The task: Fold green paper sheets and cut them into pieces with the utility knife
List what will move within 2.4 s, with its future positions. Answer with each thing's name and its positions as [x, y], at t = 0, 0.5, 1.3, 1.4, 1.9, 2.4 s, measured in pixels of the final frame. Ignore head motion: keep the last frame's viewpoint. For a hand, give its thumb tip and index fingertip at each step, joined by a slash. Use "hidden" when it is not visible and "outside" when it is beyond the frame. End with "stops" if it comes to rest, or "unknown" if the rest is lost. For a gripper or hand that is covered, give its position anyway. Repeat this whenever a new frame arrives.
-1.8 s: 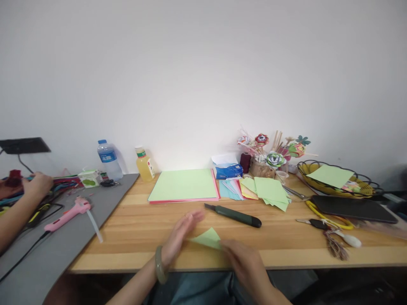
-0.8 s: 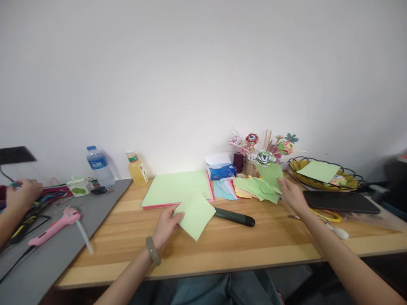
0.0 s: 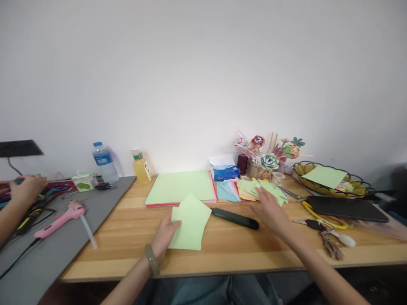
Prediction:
dark green utility knife: [233, 218] [233, 218] [240, 185] [244, 184] [249, 192] [249, 192]
small green paper sheet: [196, 210] [190, 208] [179, 197] stops
small green paper sheet: [185, 231] [181, 230] [181, 191] [180, 190] [185, 196] [202, 245]
bunch of green paper pieces: [267, 191] [248, 183] [237, 181] stops
left hand: [185, 222]/[185, 213] [178, 220]/[177, 209] [170, 183]/[169, 181] [170, 181]/[169, 180] [179, 187]/[184, 193] [194, 262]/[199, 233]
right hand: [247, 207]/[246, 195] [242, 199]/[244, 191] [245, 194]/[245, 186] [248, 192]/[248, 184] [222, 209]/[219, 192] [225, 249]/[214, 249]

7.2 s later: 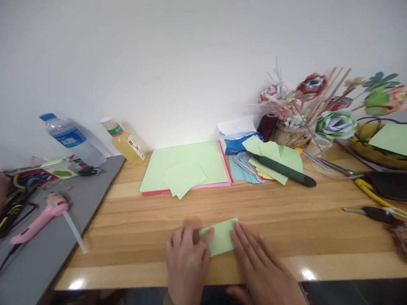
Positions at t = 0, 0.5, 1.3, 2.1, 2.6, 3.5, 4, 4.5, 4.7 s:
dark green utility knife: [283, 170] [283, 170] [283, 170] [283, 170] [283, 170] [294, 172] [271, 302] [263, 279] [265, 280]
small green paper sheet: [221, 237] [220, 237] [227, 237] [228, 243] [206, 238] [214, 233] [214, 231] [214, 230] [214, 234]
left hand: [204, 240]/[214, 231] [238, 275]/[234, 251] [238, 280]/[230, 247] [237, 295]/[222, 261] [207, 287]/[205, 261] [215, 267]/[217, 239] [213, 259]/[217, 237] [214, 248]/[218, 239] [217, 244]/[218, 234]
right hand: [225, 278]/[228, 235] [245, 265]/[235, 238] [234, 280]/[235, 241] [259, 274]/[245, 254] [270, 242]/[262, 219] [306, 192]/[302, 172] outside/[270, 297] outside/[262, 280] outside/[263, 276]

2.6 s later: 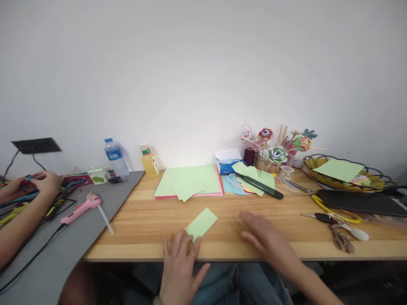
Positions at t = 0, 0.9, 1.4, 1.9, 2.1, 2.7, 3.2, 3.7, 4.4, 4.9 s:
dark green utility knife: [260, 186] [260, 182] [241, 260] [239, 251] [240, 251] [239, 252] [238, 249] [238, 245] [234, 235] [232, 228]
left hand: [200, 259]/[200, 238] [206, 245]/[209, 227] [205, 240]/[209, 227] [206, 232]/[210, 229] [208, 225]/[210, 224] [209, 232]/[213, 214] [209, 233]/[213, 213] [210, 233]/[212, 212] [210, 233]/[209, 207] unknown
right hand: [245, 229]/[240, 212] [266, 194]/[264, 182] [264, 277]/[239, 252] [264, 268]/[237, 249] [262, 266]/[238, 246] [257, 265]/[236, 247] [260, 264]/[238, 245] [255, 258]/[236, 240] [246, 245]/[232, 229] [240, 238]/[229, 222]

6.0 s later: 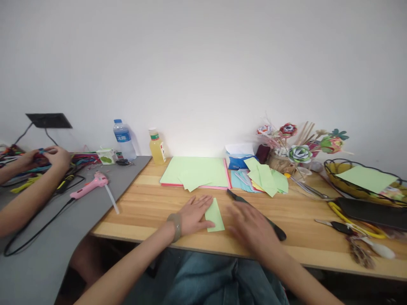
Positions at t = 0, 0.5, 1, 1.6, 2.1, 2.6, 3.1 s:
dark green utility knife: [258, 215] [258, 215] [258, 215] [258, 215] [260, 205] [267, 213] [267, 213]
small green paper sheet: [195, 178] [195, 178] [198, 180] [197, 180] [226, 226] [224, 231] [223, 228]
small green paper sheet: [214, 216] [222, 243] [259, 210] [289, 184] stops
left hand: [216, 225]/[215, 200] [205, 209]/[211, 205] [196, 191]/[196, 184] [187, 177]/[190, 176] [215, 237]/[223, 238] [210, 236]/[212, 241] [208, 227]/[204, 221]
right hand: [233, 225]/[228, 208] [242, 245]/[226, 237] unknown

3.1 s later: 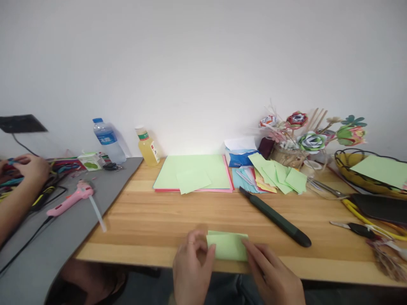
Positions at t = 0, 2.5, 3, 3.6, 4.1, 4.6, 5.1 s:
small green paper sheet: [227, 246] [225, 229] [226, 231] [228, 234] [230, 240] [228, 247] [229, 249]

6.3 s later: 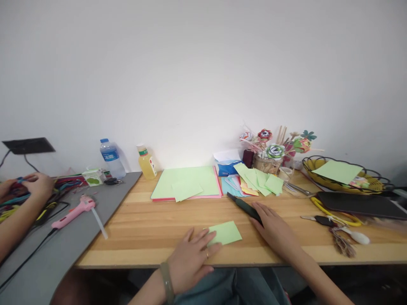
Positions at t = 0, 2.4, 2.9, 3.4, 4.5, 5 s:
dark green utility knife: [251, 211] hidden [233, 263] [233, 260] [227, 248] [224, 238]
small green paper sheet: [225, 234] [200, 228] [201, 228] [201, 228] hidden [201, 228]
left hand: [212, 267]/[222, 246] [200, 230]/[202, 214] unknown

